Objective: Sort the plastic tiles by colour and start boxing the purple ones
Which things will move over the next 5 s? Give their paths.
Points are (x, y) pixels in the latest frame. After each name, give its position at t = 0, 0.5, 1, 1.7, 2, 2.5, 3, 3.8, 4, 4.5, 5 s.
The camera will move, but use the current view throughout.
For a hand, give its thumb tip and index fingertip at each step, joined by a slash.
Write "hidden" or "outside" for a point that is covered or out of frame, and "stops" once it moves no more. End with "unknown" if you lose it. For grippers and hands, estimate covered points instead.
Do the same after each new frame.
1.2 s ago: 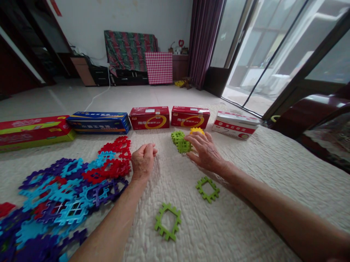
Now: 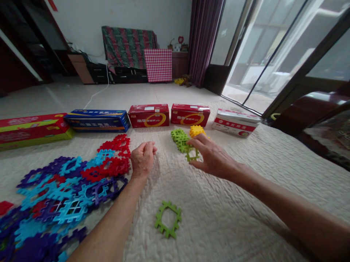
green square frame tile: (192, 154) (186, 146) (185, 146) (185, 146) (185, 146) (185, 146) (185, 146) (185, 146) (185, 146) hidden hidden
green tile with arched opening: (168, 219) (168, 219) (168, 219) (167, 223) (167, 225) (162, 229) (167, 166) (168, 167) (169, 170) (190, 149) (188, 149)
left hand: (151, 142)/(155, 144) (152, 143)/(155, 145) (151, 143)/(155, 146) (160, 176)/(162, 168) (161, 216)/(165, 202) (160, 237)/(170, 215) (164, 165)/(163, 160) (168, 168)/(170, 159) (171, 170)/(172, 163) (166, 164)/(165, 156) (166, 164)/(166, 156)
right hand: (192, 162)/(186, 147) (188, 152)/(183, 139) (182, 162)/(176, 154) (169, 240)/(162, 213) (170, 243)/(159, 219) (168, 244)/(160, 227) (171, 180)/(169, 160) (167, 183)/(167, 155) (168, 182)/(165, 155) (190, 157)/(187, 139) (189, 158)/(186, 145)

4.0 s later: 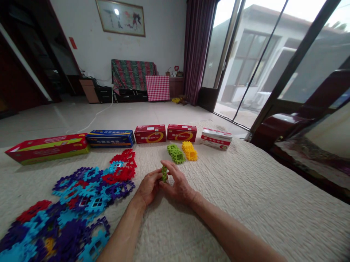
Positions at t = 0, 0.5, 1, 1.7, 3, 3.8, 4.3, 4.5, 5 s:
green tile with arched opening: (165, 174) (181, 160) (179, 160) stops
red solid tile: (125, 174) (125, 174) (125, 174) (125, 174) (125, 174) (123, 173) (123, 173) (125, 184) (146, 178)
red frame tile: (110, 178) (110, 178) (110, 178) (110, 178) hidden (118, 173) (119, 172) (122, 178) (135, 172)
left hand: (166, 173)/(167, 169) (163, 170)/(163, 165) (163, 170)/(163, 165) (162, 170)/(162, 166) (111, 178)/(112, 169) (112, 176)/(119, 166) (115, 171)/(123, 162) (118, 168)/(122, 160) (83, 176)/(86, 169)
right hand: (164, 183)/(162, 162) (181, 166)/(178, 152) (180, 167)/(178, 156) (169, 177)/(166, 176) (153, 178)/(152, 173) (126, 174)/(126, 163) (121, 178)/(119, 168) (120, 178)/(120, 172) (138, 163)/(137, 157)

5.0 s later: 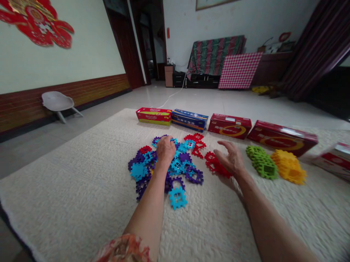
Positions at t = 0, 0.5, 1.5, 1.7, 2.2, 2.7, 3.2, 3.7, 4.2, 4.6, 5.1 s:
red window tile: hidden hidden (168, 149) (163, 149) (168, 156) (177, 145) (215, 164) (217, 165) (216, 170) (219, 169) (219, 169)
red toothed tile: (145, 150) (145, 150) (145, 150) (145, 150) (145, 150) (145, 150) (145, 150) (145, 150) (145, 150) (149, 149) (213, 164)
left hand: (171, 142)/(172, 138) (162, 147)/(164, 141) (165, 147)/(164, 143) (161, 145)/(162, 143) (166, 153)/(169, 152) (175, 142)/(177, 138) (203, 155)/(206, 147) (202, 161)/(205, 160) (169, 143)/(169, 137) (151, 150)/(149, 148) (212, 160)/(209, 156)
right hand: (215, 150)/(214, 145) (184, 166)/(182, 157) (182, 167)/(179, 160) (185, 168)/(179, 160) (185, 168)/(179, 161) (205, 165)/(201, 158) (215, 173)/(220, 155) (212, 176)/(211, 160) (217, 173)/(214, 162) (216, 173)/(214, 162) (220, 173)/(218, 158)

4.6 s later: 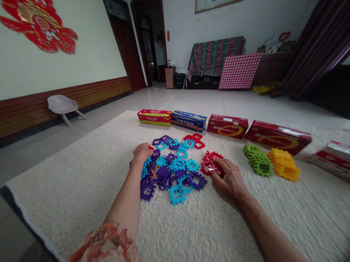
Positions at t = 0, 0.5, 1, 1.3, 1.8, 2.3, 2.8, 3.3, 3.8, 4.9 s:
red toothed tile: (150, 149) (210, 163) stops
yellow plastic tile: (154, 172) (154, 172) (154, 172) (154, 169) (156, 162) (157, 156) (225, 166) (262, 163) (297, 174) (289, 173)
left hand: (152, 150)/(150, 148) (209, 158)/(207, 155) (189, 161)/(190, 157) (181, 160)/(183, 158) (153, 176)/(156, 174) (154, 159)/(157, 163) (222, 169)/(223, 168) (243, 170)/(243, 169) (243, 178)/(248, 178) (210, 166)/(208, 160)
right hand: (214, 171)/(211, 161) (217, 171)/(215, 157) (211, 172)/(208, 162) (210, 172)/(208, 162) (213, 174)/(211, 163) (216, 177)/(212, 166) (222, 178)/(231, 162) (256, 169)/(264, 160) (285, 175)/(299, 169) (221, 163)/(223, 156)

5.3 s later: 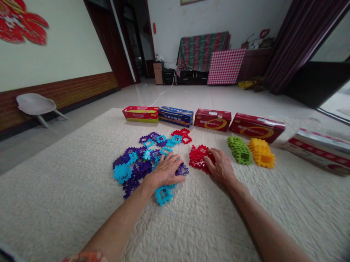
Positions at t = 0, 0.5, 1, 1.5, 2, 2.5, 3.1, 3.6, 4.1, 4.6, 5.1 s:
green triangular tile: hidden hidden hidden (158, 157) (158, 157) (158, 157) (158, 157) (160, 157) (204, 160) (224, 178) (240, 171)
green window tile: hidden hidden hidden hidden (149, 157) (149, 157) (149, 157) (149, 157) (149, 156) (148, 155) (218, 167)
light blue window tile: (166, 152) (161, 161) (156, 170) stops
left hand: (183, 179)/(184, 163) (176, 160)/(176, 155) (157, 155)/(159, 157) (147, 152)/(150, 146) (143, 146)/(144, 141) (142, 160)/(144, 159) (140, 160)/(143, 160) (140, 160)/(144, 157) (144, 158)/(143, 155) (142, 153)/(141, 158) (213, 167)/(212, 172)
right hand: (205, 157)/(207, 151) (205, 157)/(205, 153) (204, 158)/(203, 153) (200, 158)/(198, 151) (165, 194)/(159, 181) (166, 167)/(160, 166) (157, 157)/(150, 156) (155, 156)/(151, 156) (197, 161)/(195, 159) (226, 176)/(222, 177) (245, 170)/(244, 176)

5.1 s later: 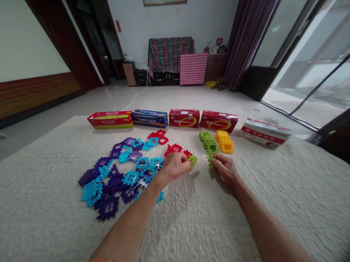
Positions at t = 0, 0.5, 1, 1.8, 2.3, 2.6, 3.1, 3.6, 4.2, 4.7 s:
green triangular tile: (211, 160) (208, 160) (212, 163) (213, 167) (213, 167) (213, 167) (215, 164) (216, 162) (216, 152) (215, 154)
green window tile: (192, 162) (186, 152) (202, 162) (208, 150) (212, 149) stops
left hand: (187, 162)/(186, 168) (183, 152)/(183, 154) (196, 160)/(199, 153) (198, 153)/(196, 146) (199, 154)/(198, 148) (198, 152)/(197, 148) (199, 153)/(197, 149) (198, 153)/(198, 150) (198, 154)/(199, 150) (190, 150)/(192, 145)
right hand: (212, 159)/(212, 165) (212, 159)/(211, 164) (219, 165)/(210, 159) (208, 157)/(206, 145) (218, 155)/(214, 145) (216, 175)/(210, 163) (219, 163)/(213, 166) (220, 166)/(214, 160) (220, 157)/(214, 147) (200, 162)/(194, 162)

